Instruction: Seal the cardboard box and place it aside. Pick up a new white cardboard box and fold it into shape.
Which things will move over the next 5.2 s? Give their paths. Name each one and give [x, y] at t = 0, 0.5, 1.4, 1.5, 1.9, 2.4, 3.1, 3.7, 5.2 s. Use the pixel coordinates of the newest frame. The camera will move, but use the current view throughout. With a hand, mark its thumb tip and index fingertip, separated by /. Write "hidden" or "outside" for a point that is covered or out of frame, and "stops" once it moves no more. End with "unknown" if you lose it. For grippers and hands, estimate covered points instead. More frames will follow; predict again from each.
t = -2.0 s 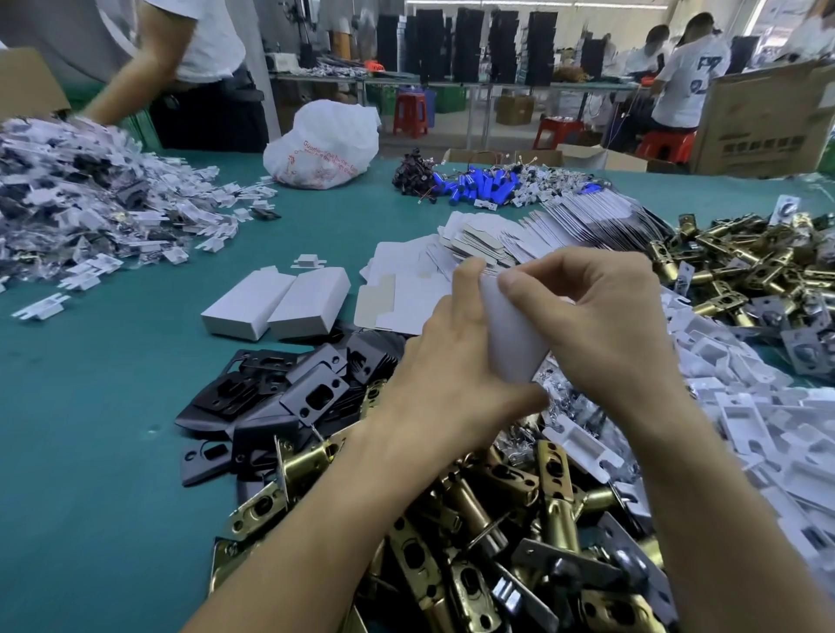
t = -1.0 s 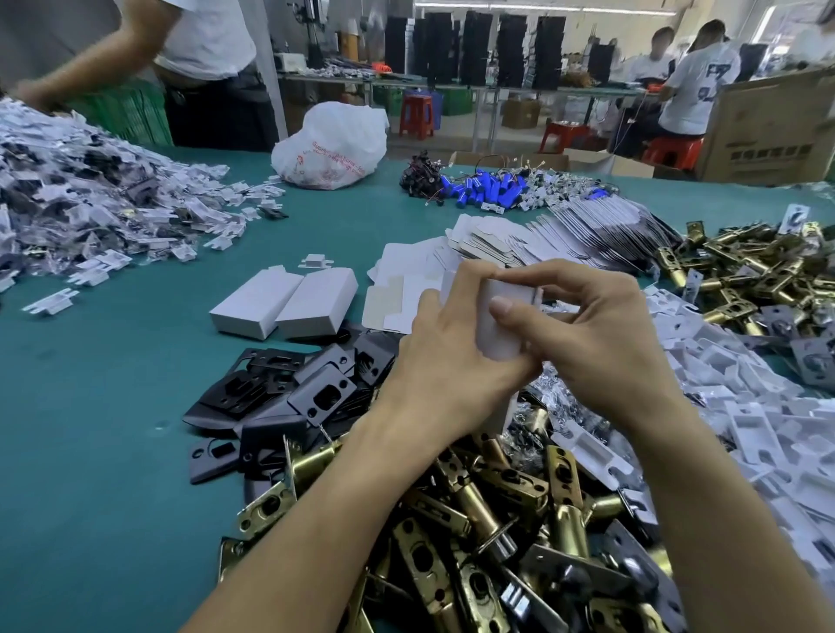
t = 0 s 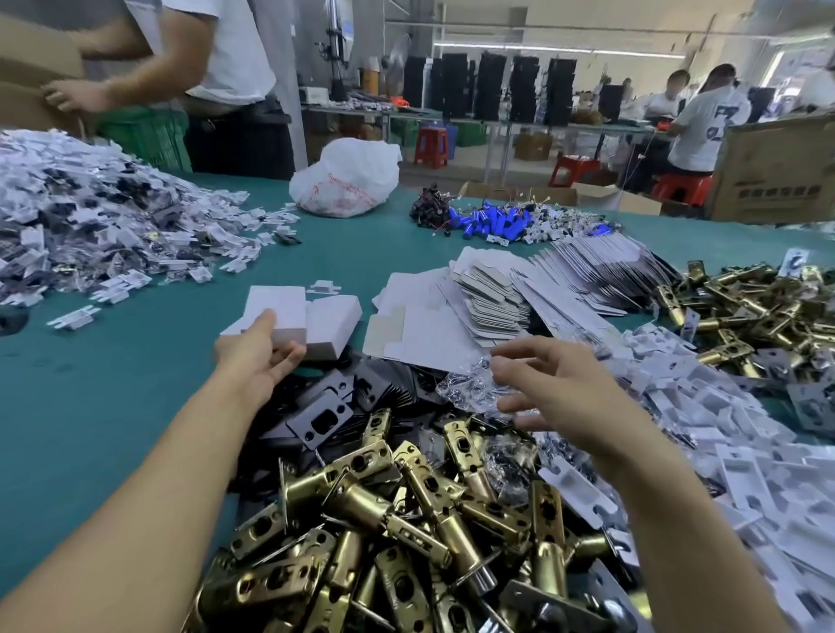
white cardboard box: [420, 337] [420, 337] [457, 311] [472, 326] [464, 318] [474, 305] [502, 313] [491, 302] [500, 398]
left hand: [276, 311]/[272, 326] [366, 331]/[350, 324] [385, 269]/[389, 274] [400, 271]/[408, 274] [531, 348]/[429, 251] [519, 370]/[439, 236] [535, 372]/[464, 236] [540, 336]/[453, 235] [511, 326]/[475, 289]
right hand: [492, 358]/[487, 349] [488, 361]/[484, 355] [491, 352]/[509, 289] [500, 343]/[508, 291] [491, 337]/[471, 340] [487, 364]/[483, 296] [512, 307]/[563, 280] [520, 289]/[552, 265] [554, 289]/[533, 302]

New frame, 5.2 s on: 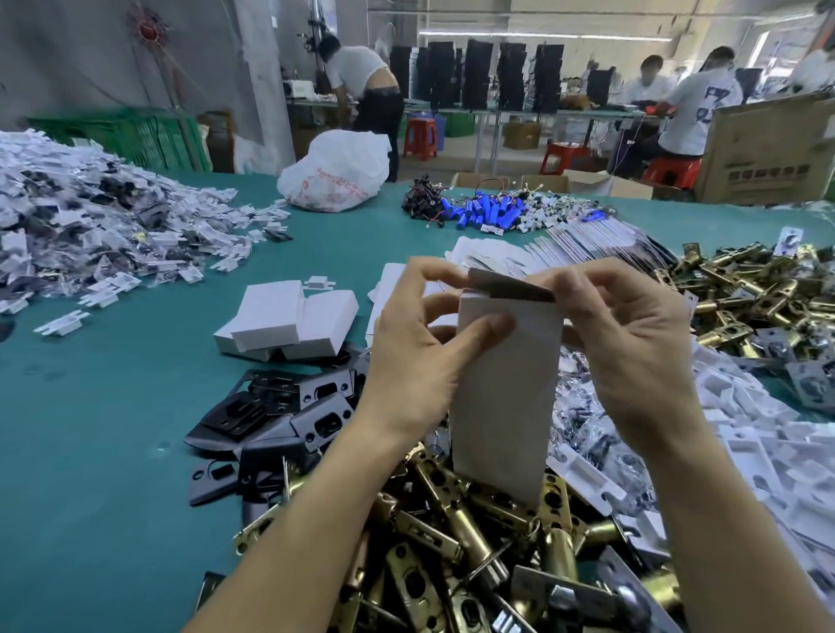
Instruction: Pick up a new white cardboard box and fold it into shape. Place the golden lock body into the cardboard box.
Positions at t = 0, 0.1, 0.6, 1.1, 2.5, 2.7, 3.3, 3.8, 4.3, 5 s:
white cardboard box: [506, 389] [504, 388] [513, 391] [499, 387] [484, 298] [489, 346] [476, 334] [445, 313] [444, 298] [448, 313]
golden lock body: [474, 455] [474, 455] [474, 455] [474, 455] [474, 455] [474, 455] [474, 455] [474, 455] [477, 438] [511, 367]
left hand: [514, 314]/[476, 278] [518, 315]/[465, 267] [520, 300]/[502, 272] [468, 273]/[475, 288] [482, 282]/[478, 271] [493, 308]/[465, 333] [486, 397]/[460, 291] [448, 353]/[423, 270] [461, 343]/[417, 251] [459, 358]/[427, 271]
right hand: [558, 275]/[536, 289] [546, 280]/[528, 287] [538, 297]/[538, 281] [511, 331]/[506, 295] [503, 341]/[513, 296] [513, 358]/[491, 323] [503, 366]/[487, 339] [479, 401]/[494, 401] [455, 446]/[441, 408] [510, 339]/[503, 310]

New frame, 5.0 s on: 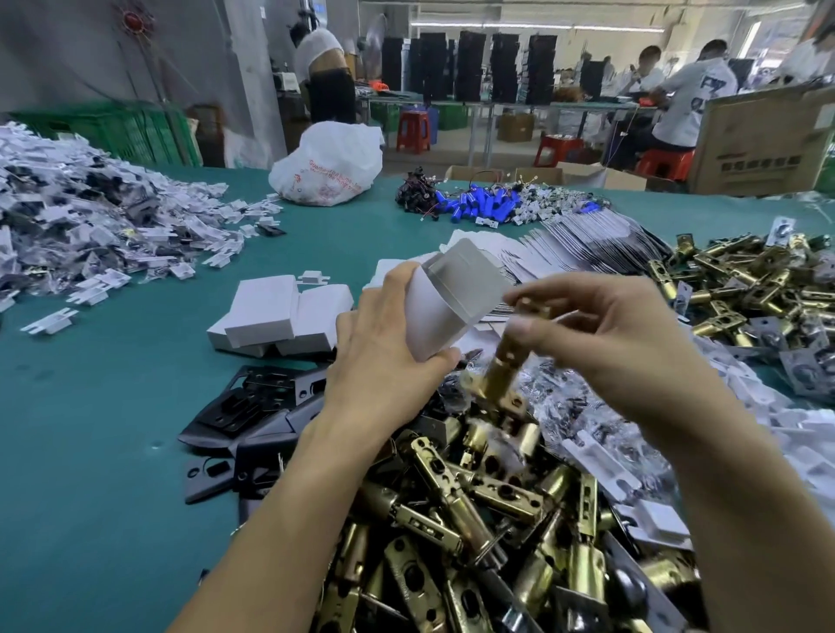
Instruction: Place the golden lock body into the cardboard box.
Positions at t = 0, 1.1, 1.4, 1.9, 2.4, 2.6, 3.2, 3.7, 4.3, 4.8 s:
white cardboard box: [444, 305] [486, 313] [469, 300] [451, 291] [465, 301] [464, 304] [479, 330] [481, 331] [477, 310] [473, 310]
golden lock body: [509, 358] [504, 298] hidden hidden hidden hidden hidden hidden hidden hidden
left hand: [455, 350]/[422, 263] [509, 360]/[473, 262] [503, 346]/[453, 255] [501, 337]/[429, 219] [504, 351]/[460, 225] [509, 352]/[459, 243] [496, 330]/[475, 266] [513, 340]/[478, 255] [509, 359]/[448, 265] [512, 359]/[467, 251]
right hand: [507, 330]/[499, 301] [513, 276]/[529, 271] [521, 272]/[522, 250] [492, 278]/[488, 253] [493, 297]/[475, 296] [478, 308]/[478, 305] [506, 297]/[508, 281] [520, 274]/[507, 280] [539, 285]/[503, 282] [494, 289]/[505, 304]

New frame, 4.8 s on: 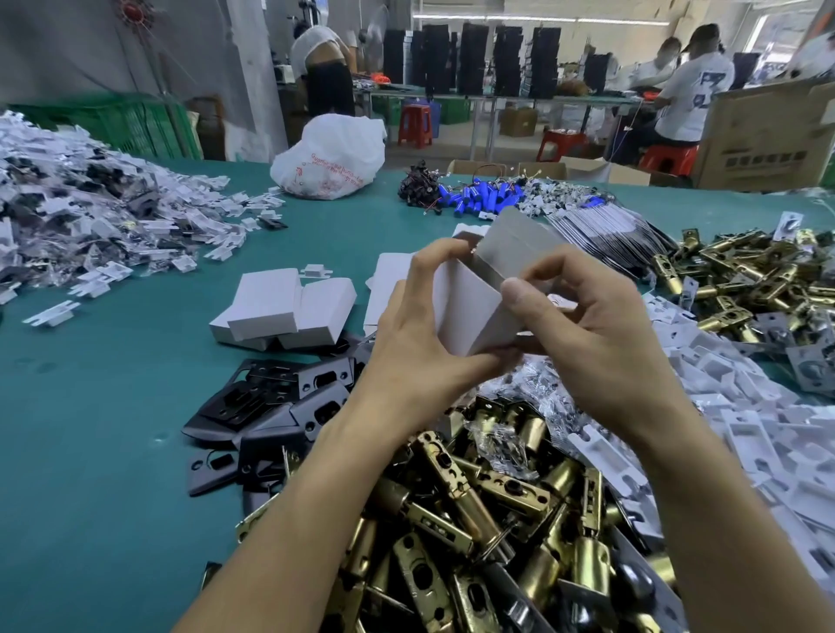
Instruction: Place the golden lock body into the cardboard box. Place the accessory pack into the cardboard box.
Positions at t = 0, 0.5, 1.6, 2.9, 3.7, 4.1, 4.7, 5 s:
white cardboard box: [480, 303] [473, 295] [481, 297] [468, 298] [483, 314] [477, 314] [466, 317] [467, 324]
white plastic insert: hidden hidden hidden [541, 277] [532, 282] [530, 259] [498, 257] [485, 260]
left hand: [519, 353]/[475, 243] [501, 352]/[447, 222] [510, 355]/[462, 235] [502, 352]/[442, 268] [496, 389]/[493, 321] [501, 392]/[484, 331] [493, 403]/[495, 351] [485, 395]/[483, 355]
right hand: [502, 281]/[513, 297] [552, 280]/[559, 280] [685, 359]/[673, 323] [562, 218]/[567, 254] [544, 224]/[545, 254] [544, 201]/[543, 229] [507, 200]/[508, 222] [492, 197]/[492, 229]

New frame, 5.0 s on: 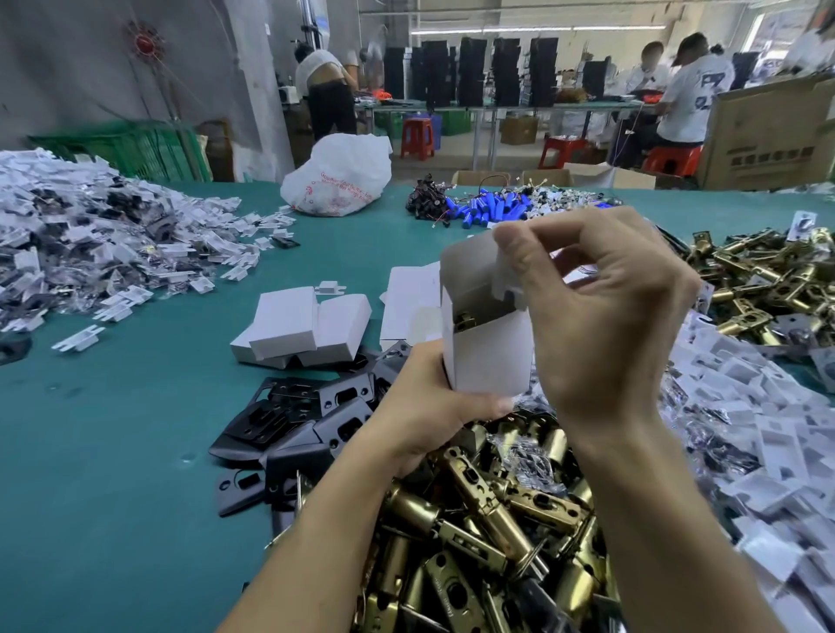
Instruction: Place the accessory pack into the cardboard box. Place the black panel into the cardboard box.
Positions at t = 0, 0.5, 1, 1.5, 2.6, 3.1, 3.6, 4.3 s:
white cardboard box: [487, 337] [495, 343] [489, 340] [504, 320] [523, 327] [506, 349] [489, 346] [469, 295]
golden lock body: [466, 321] [481, 323] [474, 315] [481, 297] hidden hidden hidden hidden
black metal panel: hidden hidden hidden hidden [457, 390] [496, 277] hidden hidden
left hand: [507, 408]/[504, 368] [504, 412]/[501, 379] [500, 412]/[495, 383] [507, 413]/[498, 355] [485, 381]/[482, 373] [490, 266]/[499, 253] [458, 287]/[481, 254] [501, 324]/[486, 306]
right hand: [513, 216]/[513, 246] [515, 241]/[522, 254] [523, 249]/[521, 288] [484, 401]/[479, 356] [520, 380]/[520, 332] [509, 403]/[500, 361] [502, 401]/[488, 363] [528, 356]/[519, 311]

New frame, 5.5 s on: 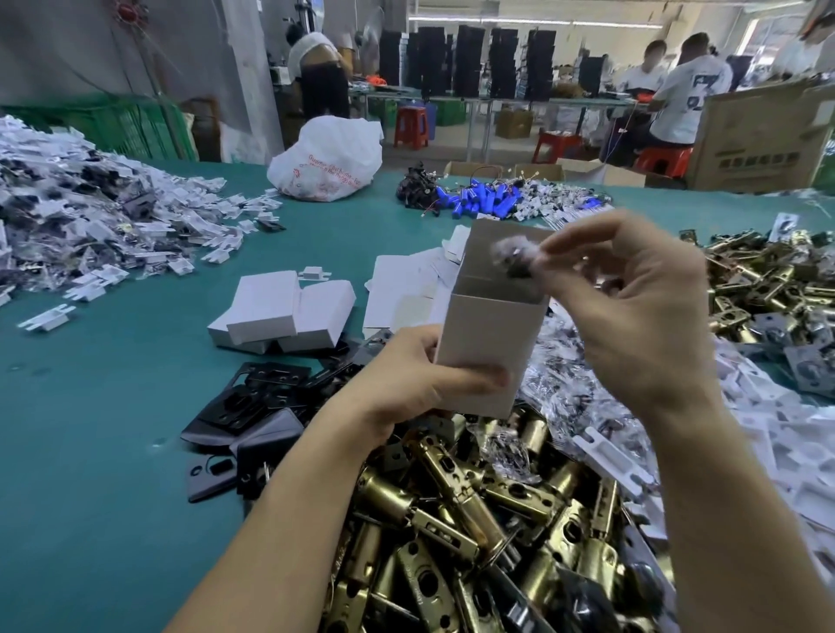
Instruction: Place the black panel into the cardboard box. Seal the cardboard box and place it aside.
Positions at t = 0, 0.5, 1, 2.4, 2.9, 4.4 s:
white cardboard box: [491, 339] [489, 340] [491, 342] [505, 384] [507, 390] [503, 395]
small clear bag of screws: [519, 257] [494, 290] hidden hidden hidden hidden
left hand: [503, 386]/[496, 353] [501, 394]/[493, 358] [502, 395]/[494, 361] [499, 348]/[474, 317] [513, 354]/[482, 324] [495, 319]/[489, 313]
right hand: [529, 259]/[541, 238] [497, 270]/[485, 287] [509, 247]/[501, 310] [532, 339]/[531, 334] [529, 317]/[522, 303] [496, 310]/[525, 314]

